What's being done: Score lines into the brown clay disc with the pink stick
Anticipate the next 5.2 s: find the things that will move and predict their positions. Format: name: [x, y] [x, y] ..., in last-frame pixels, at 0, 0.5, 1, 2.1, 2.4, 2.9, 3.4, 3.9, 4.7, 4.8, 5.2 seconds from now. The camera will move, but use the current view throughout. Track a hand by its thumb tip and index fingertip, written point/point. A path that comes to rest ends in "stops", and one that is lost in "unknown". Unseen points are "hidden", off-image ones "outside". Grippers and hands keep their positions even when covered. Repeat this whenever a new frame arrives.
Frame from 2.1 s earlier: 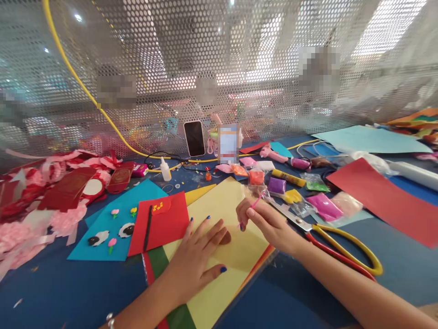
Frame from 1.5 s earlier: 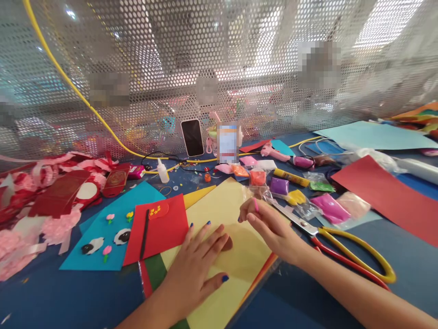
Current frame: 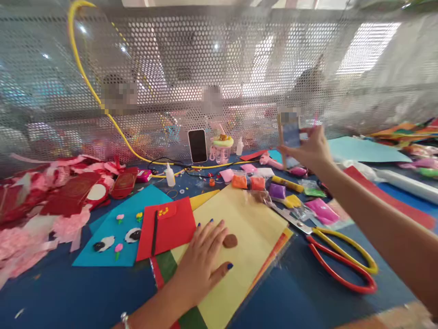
pink stick: [311, 127] hidden hidden [245, 228] [244, 228] [242, 230] [243, 228] stops
gold-cased smartphone: [290, 135] [367, 205] hidden [354, 207] stops
left hand: [231, 264]/[230, 229] [232, 262]/[231, 234] [235, 267]/[236, 239] [234, 270]/[234, 259] stops
right hand: [278, 148]/[302, 134] [344, 199]/[368, 198] unknown

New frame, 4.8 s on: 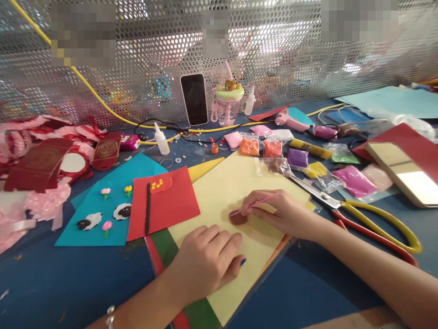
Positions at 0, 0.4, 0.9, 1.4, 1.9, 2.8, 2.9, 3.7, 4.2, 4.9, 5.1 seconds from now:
pink stick: [255, 204] [257, 202] [258, 203] [260, 201] [261, 200] [265, 198] [265, 198] [257, 204] stops
right hand: [247, 207]/[242, 214] [250, 207]/[246, 212] [253, 206]/[247, 212] [255, 203]/[251, 211] [255, 204]/[251, 211] [257, 204]/[253, 209] [258, 204]/[254, 209] [251, 207]/[244, 212] stops

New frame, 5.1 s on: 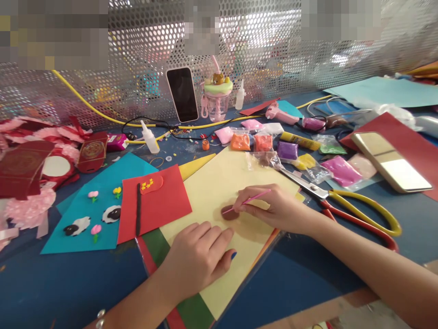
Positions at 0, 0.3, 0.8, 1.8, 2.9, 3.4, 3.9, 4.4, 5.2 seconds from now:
right hand: [241, 206]/[234, 211] [241, 206]/[233, 212] [240, 208]/[233, 213] [243, 206]/[237, 210] [244, 206]/[238, 211] [247, 204]/[242, 208] [247, 205]/[241, 209] [247, 204]/[242, 210] [250, 203]/[245, 208]

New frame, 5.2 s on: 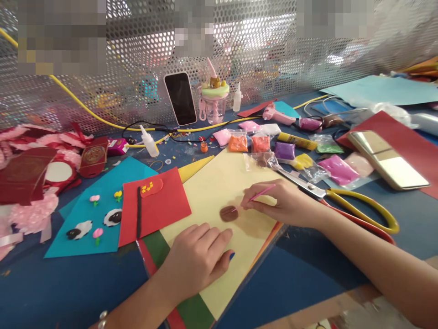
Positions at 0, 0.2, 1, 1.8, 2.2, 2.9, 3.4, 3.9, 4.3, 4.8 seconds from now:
pink stick: [253, 198] [252, 198] [257, 195] [250, 202] [247, 207] [246, 209] [250, 204] [250, 205] [255, 201] [254, 202]
left hand: [229, 246]/[233, 233] [229, 247]/[232, 232] [229, 248]/[233, 232] [229, 247]/[232, 233] [230, 247]/[231, 235] [230, 247]/[231, 235] [230, 247]/[233, 232] [229, 246]/[234, 229] [228, 245]/[234, 226] [225, 242]/[232, 221]
right hand: [248, 204]/[243, 209] [248, 204]/[244, 209] [249, 202]/[246, 206] [244, 210]/[238, 212] [241, 213]/[234, 217] [240, 212]/[232, 220] [245, 211]/[239, 216] [244, 210]/[238, 216] [248, 208]/[243, 213] [247, 209]/[243, 214]

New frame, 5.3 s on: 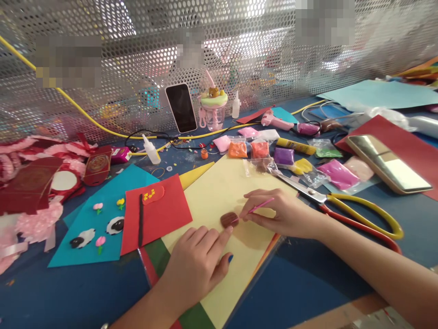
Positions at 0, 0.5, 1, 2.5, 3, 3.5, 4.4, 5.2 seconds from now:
pink stick: [253, 210] [261, 208] [261, 208] [254, 213] [260, 209] [260, 209] [261, 206] [262, 213]
left hand: [227, 251]/[232, 228] [228, 250]/[232, 229] [227, 250]/[232, 229] [227, 251]/[233, 229] [227, 250]/[233, 230] [228, 250]/[232, 229] [215, 235]/[226, 216] [208, 225]/[227, 209]
right hand: [246, 216]/[242, 221] [254, 215]/[246, 218] [256, 216]/[246, 219] [248, 220]/[240, 224] [255, 216]/[245, 220] [255, 217]/[246, 220] [254, 218]/[248, 220] [253, 225]/[246, 227]

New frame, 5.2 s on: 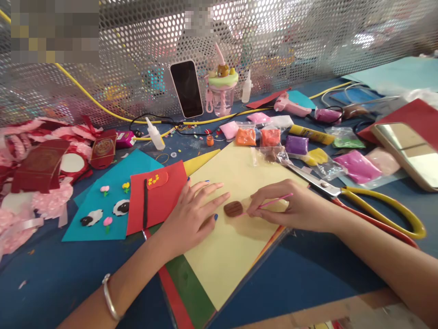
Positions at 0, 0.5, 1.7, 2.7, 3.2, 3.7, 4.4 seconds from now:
pink stick: [267, 203] [281, 200] [265, 214] [257, 183] stops
red and yellow scissors: [341, 194] [341, 194] [341, 194] [339, 192] [342, 180] [336, 175] [328, 166]
stack of colored paper with yellow top sheet: [221, 218] [221, 218] [221, 218] [221, 218] [228, 214] stops
left hand: [210, 211]/[231, 197] [216, 210]/[239, 199] [212, 210]/[236, 199] [215, 205]/[230, 195] [214, 225]/[208, 193] [219, 219]/[213, 186] [223, 222]/[217, 190]
right hand: [257, 213]/[249, 216] [266, 206]/[255, 207] [256, 211]/[245, 217] [325, 195]/[319, 178] [324, 177]/[322, 169] unknown

